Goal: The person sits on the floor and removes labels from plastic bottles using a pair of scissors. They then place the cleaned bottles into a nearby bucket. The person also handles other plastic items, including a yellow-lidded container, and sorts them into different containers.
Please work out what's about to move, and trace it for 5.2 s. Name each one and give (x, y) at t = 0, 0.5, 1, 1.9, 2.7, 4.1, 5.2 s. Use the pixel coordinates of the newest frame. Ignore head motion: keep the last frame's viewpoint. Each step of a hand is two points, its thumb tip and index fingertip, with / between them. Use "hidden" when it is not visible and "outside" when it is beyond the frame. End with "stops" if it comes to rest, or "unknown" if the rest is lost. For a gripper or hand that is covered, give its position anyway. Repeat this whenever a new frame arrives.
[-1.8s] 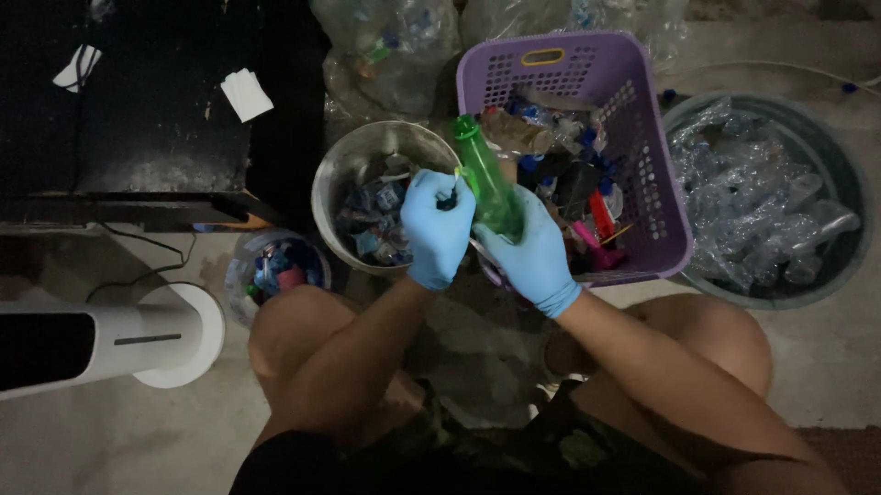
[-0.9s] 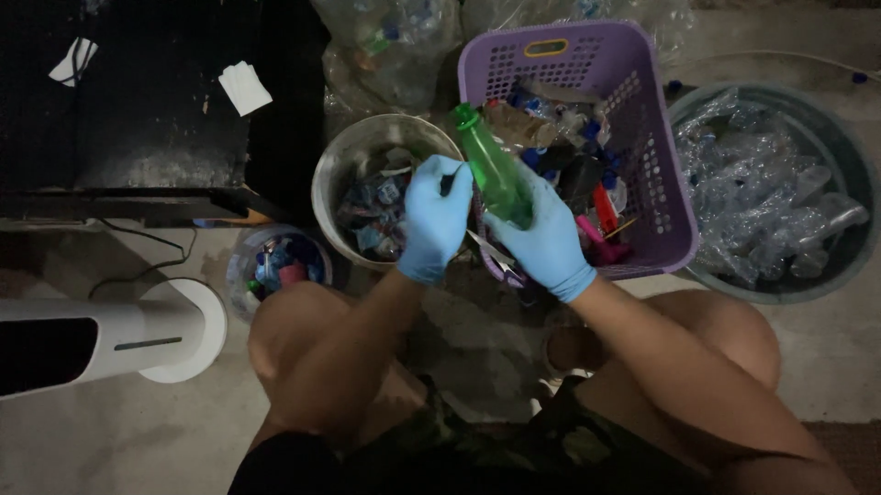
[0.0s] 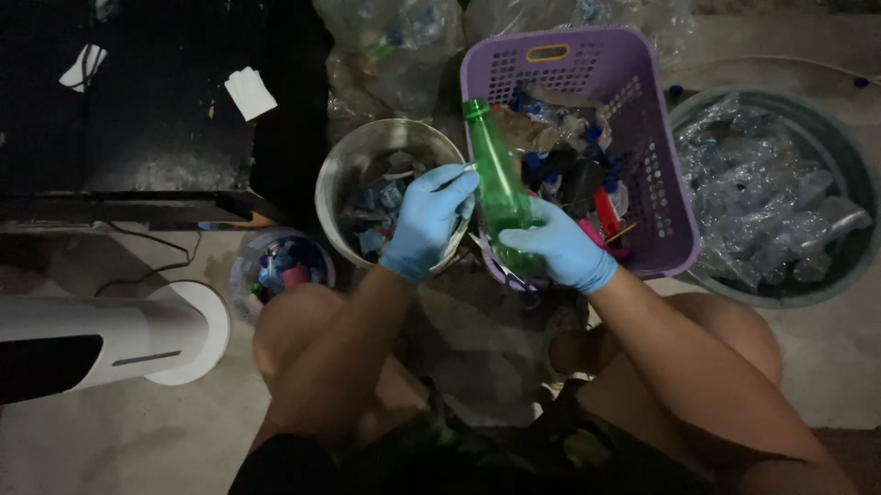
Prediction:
green plastic bottle: (501, 186) (488, 172) (539, 127) (507, 145) (498, 205) (453, 180) (503, 211)
left hand: (477, 174)/(476, 173) (462, 171)/(458, 167) (451, 156)/(446, 178) (385, 191)/(386, 198) (462, 148)/(541, 87) (466, 174)/(466, 175) (507, 195)/(524, 142)
right hand: (492, 235)/(493, 208) (504, 214)/(525, 158) (528, 184)/(549, 162) (505, 199)/(533, 182) (531, 247)/(479, 224) (496, 221)/(499, 201) (519, 264)/(500, 234)

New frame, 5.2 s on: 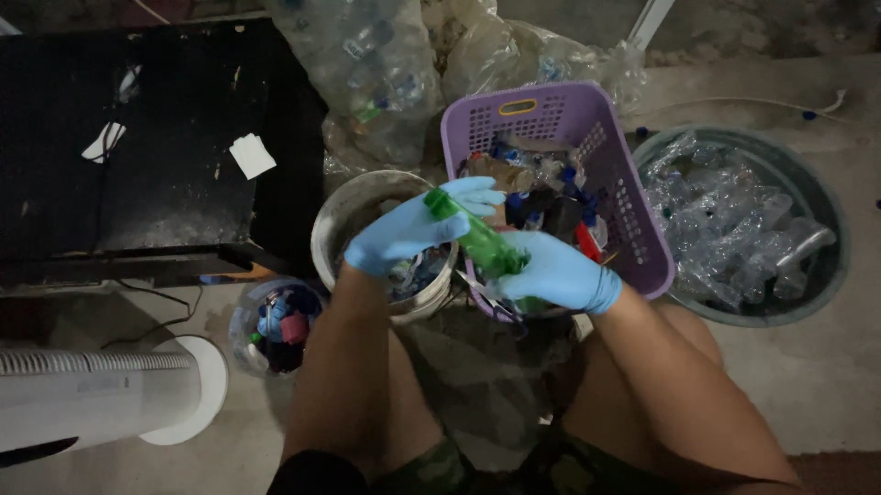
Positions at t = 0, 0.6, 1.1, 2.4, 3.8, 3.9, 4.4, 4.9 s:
green plastic bottle: (480, 241) (470, 239) (465, 246) (573, 173) (792, 207) stops
left hand: (478, 223)/(492, 179) (379, 153)/(452, 132) (458, 164)/(469, 163) (417, 151)/(411, 139) (471, 225)/(438, 198) (465, 230)/(435, 200) (467, 235)/(431, 207) (474, 230)/(435, 200)
right hand: (499, 288)/(481, 263) (473, 289)/(462, 275) (454, 279)/(455, 261) (564, 215)/(584, 179) (744, 249)/(734, 253) (742, 242)/(737, 248) (693, 160)/(696, 152) (514, 247)/(514, 229)

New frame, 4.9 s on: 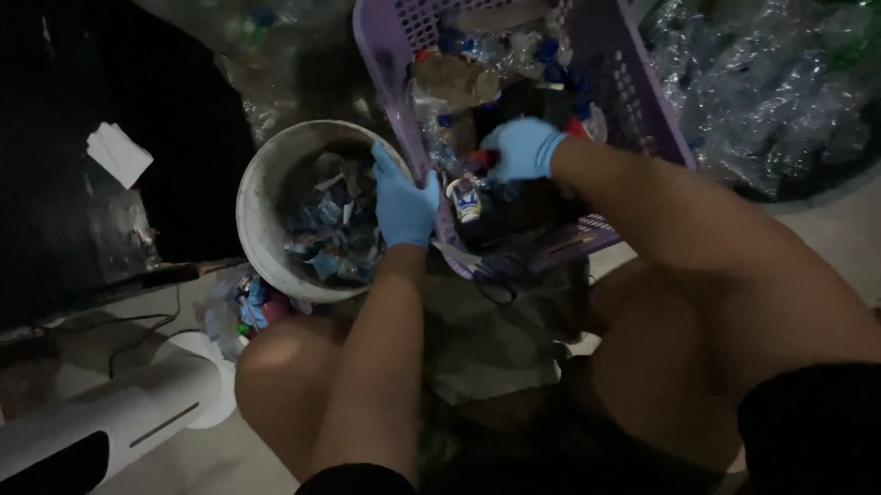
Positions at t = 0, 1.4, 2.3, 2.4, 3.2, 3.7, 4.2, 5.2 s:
yellow-rimmed plastic cup: (465, 199) (409, 168) (429, 210) (428, 205) (412, 183) (409, 196) (391, 194) (345, 178)
dark-handled scissors: (485, 271) (485, 271) (485, 271) (485, 271) (485, 271) (485, 271) (466, 256) (423, 272)
left hand: (433, 171)/(374, 145) (424, 175)/(414, 148) (435, 222)/(411, 198) (435, 216)/(409, 195) (428, 235)/(392, 192) (419, 243)/(393, 163) (419, 226)/(378, 183) (358, 185)/(319, 182)
right hand: (488, 174)/(485, 148) (428, 242)/(382, 147) (401, 279)/(383, 230) (396, 280)/(383, 228) (408, 262)/(392, 177) (413, 244)/(388, 174) (485, 279)/(489, 251) (443, 276)/(422, 255)

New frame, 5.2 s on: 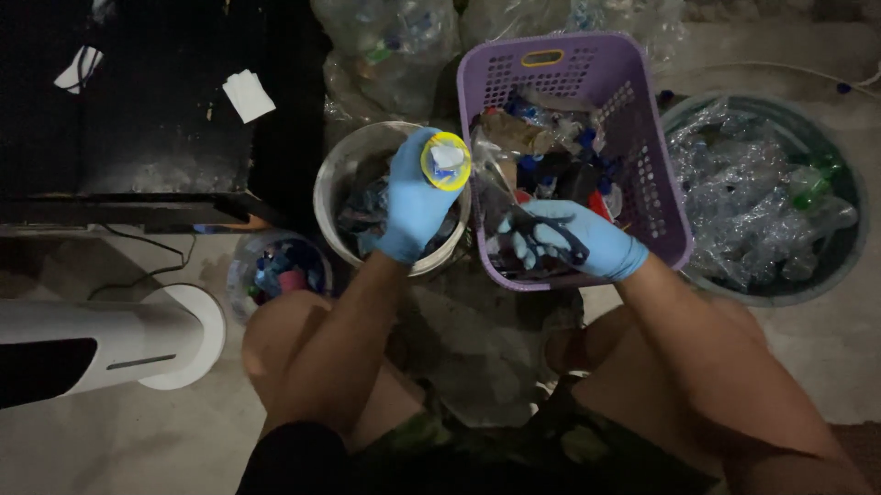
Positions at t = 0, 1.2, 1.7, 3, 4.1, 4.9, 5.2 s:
yellow-rimmed plastic cup: (445, 161) (436, 170) (423, 157) (513, 203) (494, 215) (506, 219) (498, 219)
dark-handled scissors: (520, 220) (528, 214) (525, 218) (517, 275) stops
left hand: (472, 158)/(452, 143) (459, 154)/(443, 144) (433, 133)/(412, 148) (549, 247)/(495, 160) (508, 202)/(502, 184) (516, 208)/(516, 205) (498, 190)/(499, 188)
right hand: (530, 231)/(509, 219) (537, 213)/(524, 228) (542, 236)/(537, 224) (489, 241)/(510, 160) (487, 217)/(495, 190) (484, 249)/(496, 212) (474, 224)/(491, 193)

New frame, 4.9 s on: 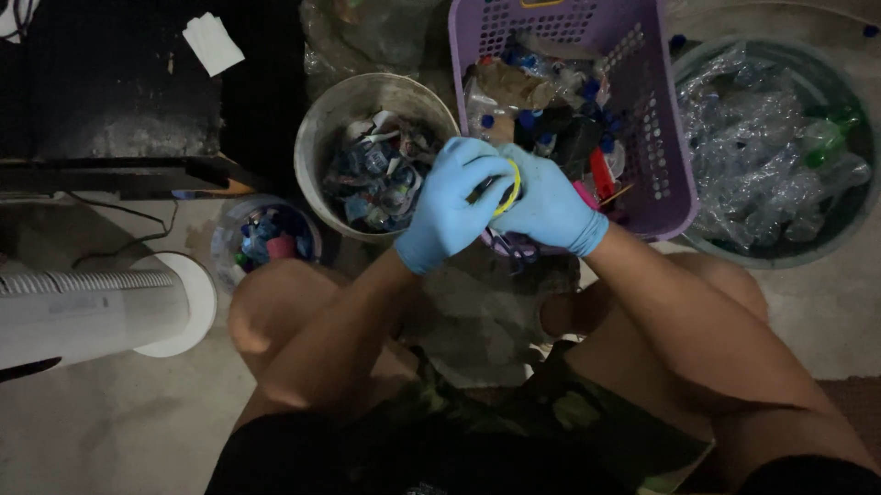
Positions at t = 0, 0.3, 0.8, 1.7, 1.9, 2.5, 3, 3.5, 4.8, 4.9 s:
left hand: (510, 174)/(510, 171) (489, 154)/(491, 152) (502, 170)/(503, 166) (491, 160)/(491, 144) (464, 138)/(462, 135) (387, 156)/(383, 160) (503, 189)/(496, 165) (503, 176)/(503, 172) (513, 176)/(513, 173) (512, 170)/(512, 172)
right hand: (476, 218)/(488, 178) (464, 191)/(482, 157) (466, 201)/(480, 151) (471, 207)/(483, 169) (485, 210)/(494, 160) (493, 208)/(499, 163) (480, 219)/(489, 183) (470, 215)/(484, 183) (478, 213)/(489, 171) (478, 199)/(491, 160)

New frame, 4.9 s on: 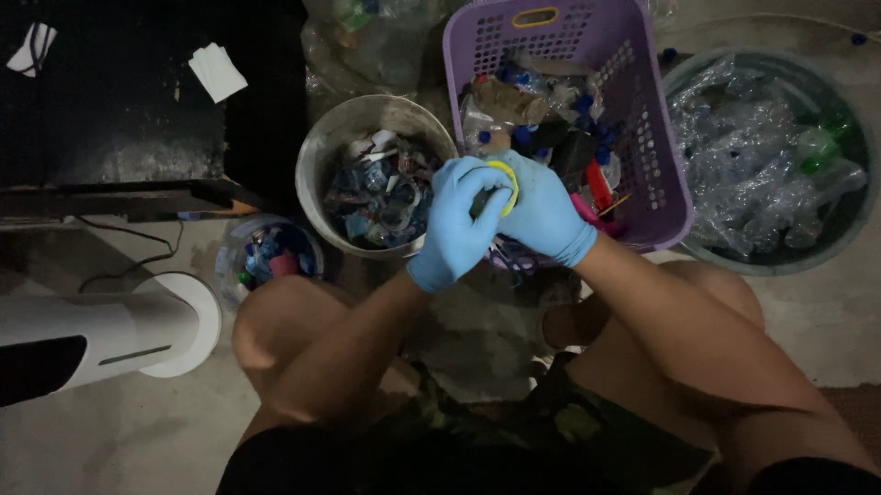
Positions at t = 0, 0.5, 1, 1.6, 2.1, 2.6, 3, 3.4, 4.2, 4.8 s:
yellow-rimmed plastic cup: (497, 190) (500, 200) (491, 202) (500, 215) (494, 196) (497, 221) (492, 207) (492, 221) (491, 207) (488, 206)
left hand: (507, 184)/(507, 186) (503, 204)/(514, 177) (488, 178)/(493, 173) (499, 215)/(510, 201) (502, 184)/(505, 163) (511, 201)/(513, 196) (504, 194)/(507, 171) (501, 205)/(502, 199) (504, 199)/(506, 175) (488, 176)/(489, 173)
right hand: (476, 213)/(489, 174) (470, 215)/(490, 179) (463, 213)/(482, 175) (484, 256)/(477, 210) (475, 217)/(481, 180) (486, 251)/(482, 222) (473, 237)/(481, 206) (478, 252)/(474, 224) (474, 231)/(477, 193) (455, 223)/(472, 176)

